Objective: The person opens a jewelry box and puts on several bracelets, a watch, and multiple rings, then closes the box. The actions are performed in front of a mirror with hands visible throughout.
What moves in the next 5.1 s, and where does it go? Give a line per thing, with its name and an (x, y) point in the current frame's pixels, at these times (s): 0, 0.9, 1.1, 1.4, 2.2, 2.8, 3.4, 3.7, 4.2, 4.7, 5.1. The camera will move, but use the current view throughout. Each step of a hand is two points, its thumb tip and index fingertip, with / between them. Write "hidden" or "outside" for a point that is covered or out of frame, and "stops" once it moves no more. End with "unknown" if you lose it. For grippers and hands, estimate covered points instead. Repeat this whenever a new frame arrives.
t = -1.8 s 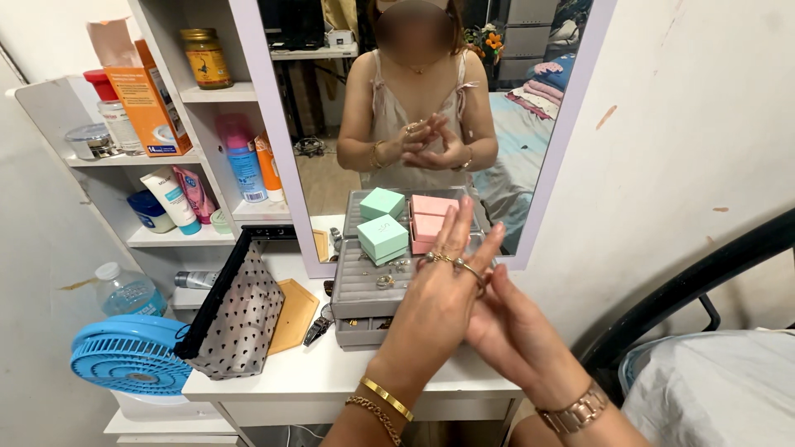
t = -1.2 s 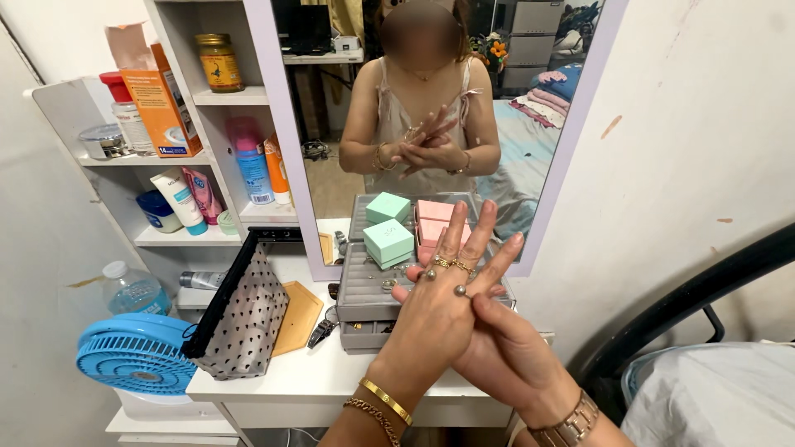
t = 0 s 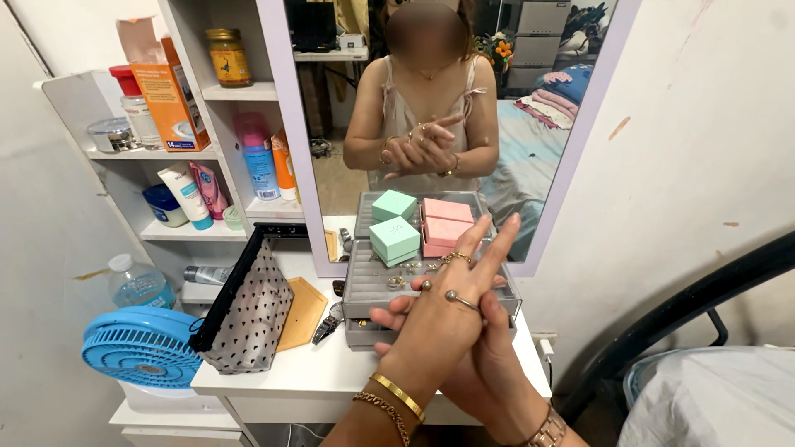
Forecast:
open bangle with ball ends: (457, 299) (454, 289) (457, 290) (462, 292) (428, 342) (425, 362) hidden hidden hidden hidden hidden
left hand: (484, 295)/(522, 227) (509, 300)/(494, 194) (517, 302)/(493, 187) (524, 296)/(493, 179) (529, 263)/(487, 176) (499, 267)/(496, 218) (510, 304)/(507, 298) (499, 325)/(497, 329) (502, 348)/(495, 354) (501, 389)/(486, 389) (500, 388)/(484, 390)
right hand: (495, 285)/(417, 283) (499, 278)/(409, 284) (494, 279)/(409, 287) (495, 280)/(411, 288) (473, 319)/(385, 327) (432, 331)/(363, 315) (491, 299)/(494, 262) (492, 287)/(480, 296) (471, 293)/(473, 308) (463, 317)/(476, 335) (475, 307)/(465, 325)

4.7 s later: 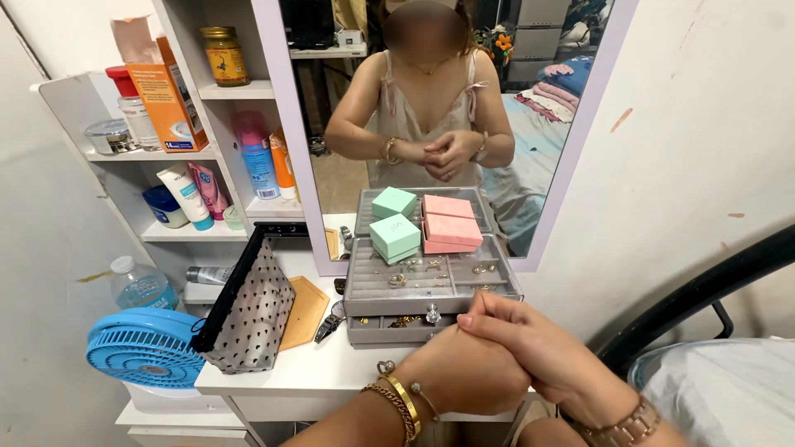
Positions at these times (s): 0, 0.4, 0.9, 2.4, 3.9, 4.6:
left hand: (503, 386)/(488, 386) (502, 385)/(486, 388) (507, 389)/(487, 396) (539, 410)/(529, 391) (301, 279)/(303, 268) (382, 274)/(378, 273)
right hand: (464, 315)/(477, 333) (475, 305)/(466, 323) (498, 287)/(495, 322) outside/(380, 410) (486, 341)/(482, 331) (484, 354)/(480, 344)

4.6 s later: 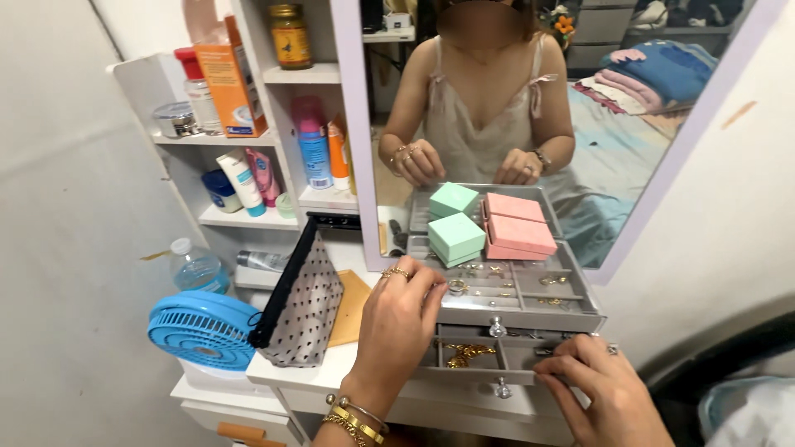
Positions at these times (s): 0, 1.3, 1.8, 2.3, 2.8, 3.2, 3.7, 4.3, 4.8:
gray jewelry drawer with chains and bracelets: (499, 356) (503, 369) (506, 372) (507, 372) (513, 372) (505, 368) (506, 365) (510, 343) (508, 349)
left hand: (443, 287)/(437, 285) (454, 260)/(438, 220) (467, 310)/(463, 306) (438, 304)/(431, 303) (500, 347)/(499, 342) (553, 378)/(539, 368) (533, 369)/(525, 368) (435, 296)/(430, 290) (494, 334)/(486, 322)
right hand: (550, 383)/(545, 371) (544, 412)/(544, 404) (543, 432)/(541, 416) (547, 433)/(543, 415) (540, 429)/(539, 413) (544, 431)/(539, 413) (542, 429)/(542, 414) (537, 373)/(547, 338) (526, 340)/(541, 296)

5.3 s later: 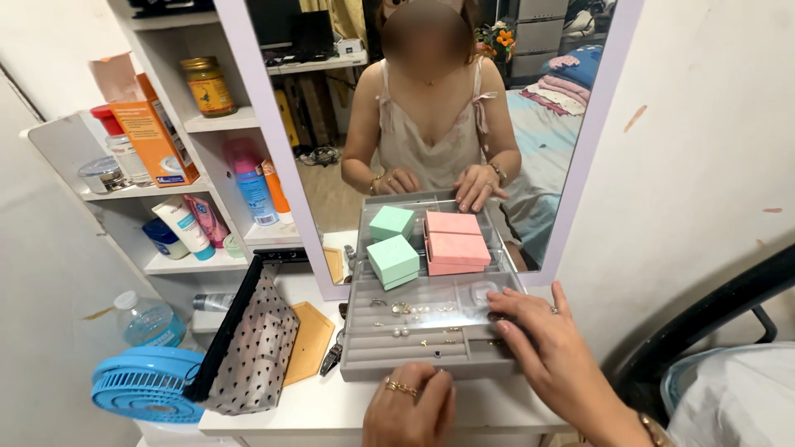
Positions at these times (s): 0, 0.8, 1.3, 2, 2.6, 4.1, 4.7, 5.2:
gray jewelry drawer with ring slots: (435, 333) (424, 363) (422, 350) (435, 354) stops
gold ring with ornament: (400, 308) (400, 308) (403, 309) (416, 320) (409, 299) (454, 343) (457, 354) (461, 360)
left hand: (447, 386)/(444, 381) (452, 400)/(447, 395) (400, 334)/(389, 316) (414, 335)/(413, 316) (409, 313)/(407, 298) (445, 353)/(451, 336) (449, 369)/(454, 349) (452, 377)/(455, 357)
right hand: (504, 327)/(496, 310) (441, 330)/(433, 317) (427, 322)/(415, 314) (443, 350)/(426, 333) (445, 390)/(429, 372) (447, 426)/(416, 398) (449, 431)/(424, 414) (451, 442)/(430, 428)

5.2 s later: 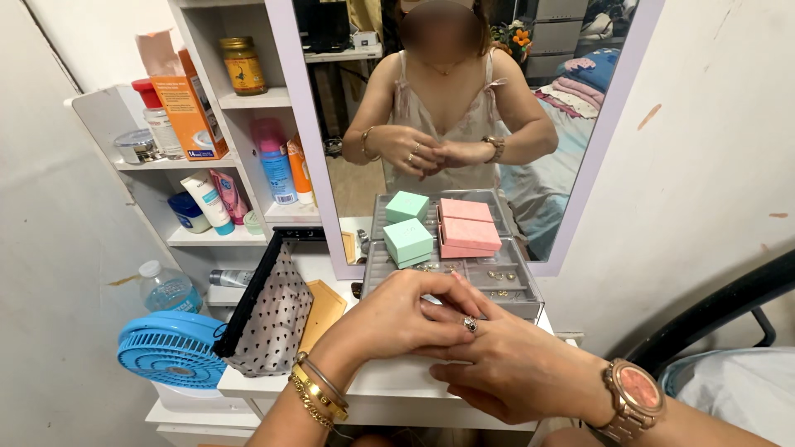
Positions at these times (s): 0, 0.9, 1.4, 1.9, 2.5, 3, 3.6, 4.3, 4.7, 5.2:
gray jewelry drawer with ring slots: (470, 286) (470, 286) (470, 286) (470, 286) (452, 290) (460, 324) (453, 347) (448, 344) (443, 339) (440, 303)
dark gold band ring: hidden hidden hidden hidden hidden (394, 294) hidden hidden (400, 317) (440, 275)
left hand: (460, 335)/(463, 319) (466, 300)/(462, 256) (469, 335)/(444, 248) (395, 304)/(365, 260) (455, 334)/(457, 318) (465, 385)/(473, 368) (484, 401)/(477, 395) (471, 404)/(479, 392) (464, 398)/(470, 378) (451, 315)/(443, 304)
right hand: (456, 394)/(437, 382) (472, 354)/(456, 334) (465, 353)/(454, 275) (486, 336)/(481, 269) (488, 346)/(479, 273) (487, 301)/(477, 276) (398, 325)/(401, 322) (395, 322)/(396, 311) (402, 326)/(404, 320) (448, 285)/(449, 276)

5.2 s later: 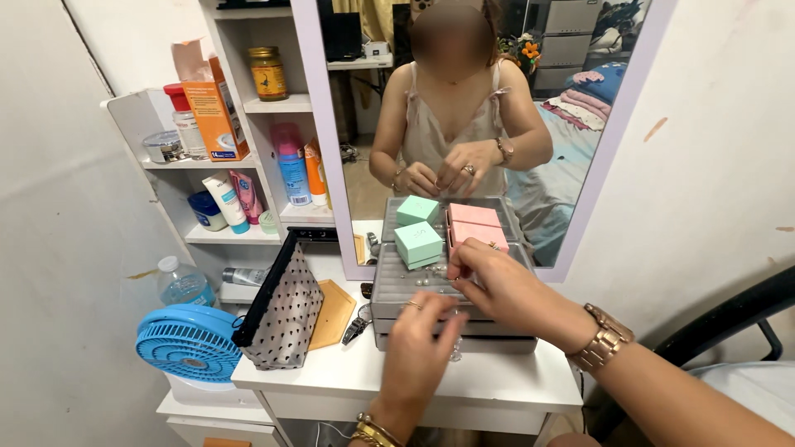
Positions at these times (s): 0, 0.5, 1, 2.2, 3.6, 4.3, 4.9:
dark gold band ring: (450, 276) (462, 297) (465, 312) (480, 311) (489, 320) (498, 325) (501, 329)
left hand: (460, 314)/(452, 303) (454, 302)/(455, 291) (460, 320)/(464, 311) (481, 326)/(480, 302) (486, 338)/(485, 317) (498, 336)/(498, 309) (502, 340)/(511, 318)
right hand: (458, 285)/(458, 276) (467, 307)/(462, 294) (469, 317)/(463, 306) (465, 307)/(441, 267) (451, 327)/(433, 272) (454, 331)/(427, 288) (458, 316)/(437, 310)

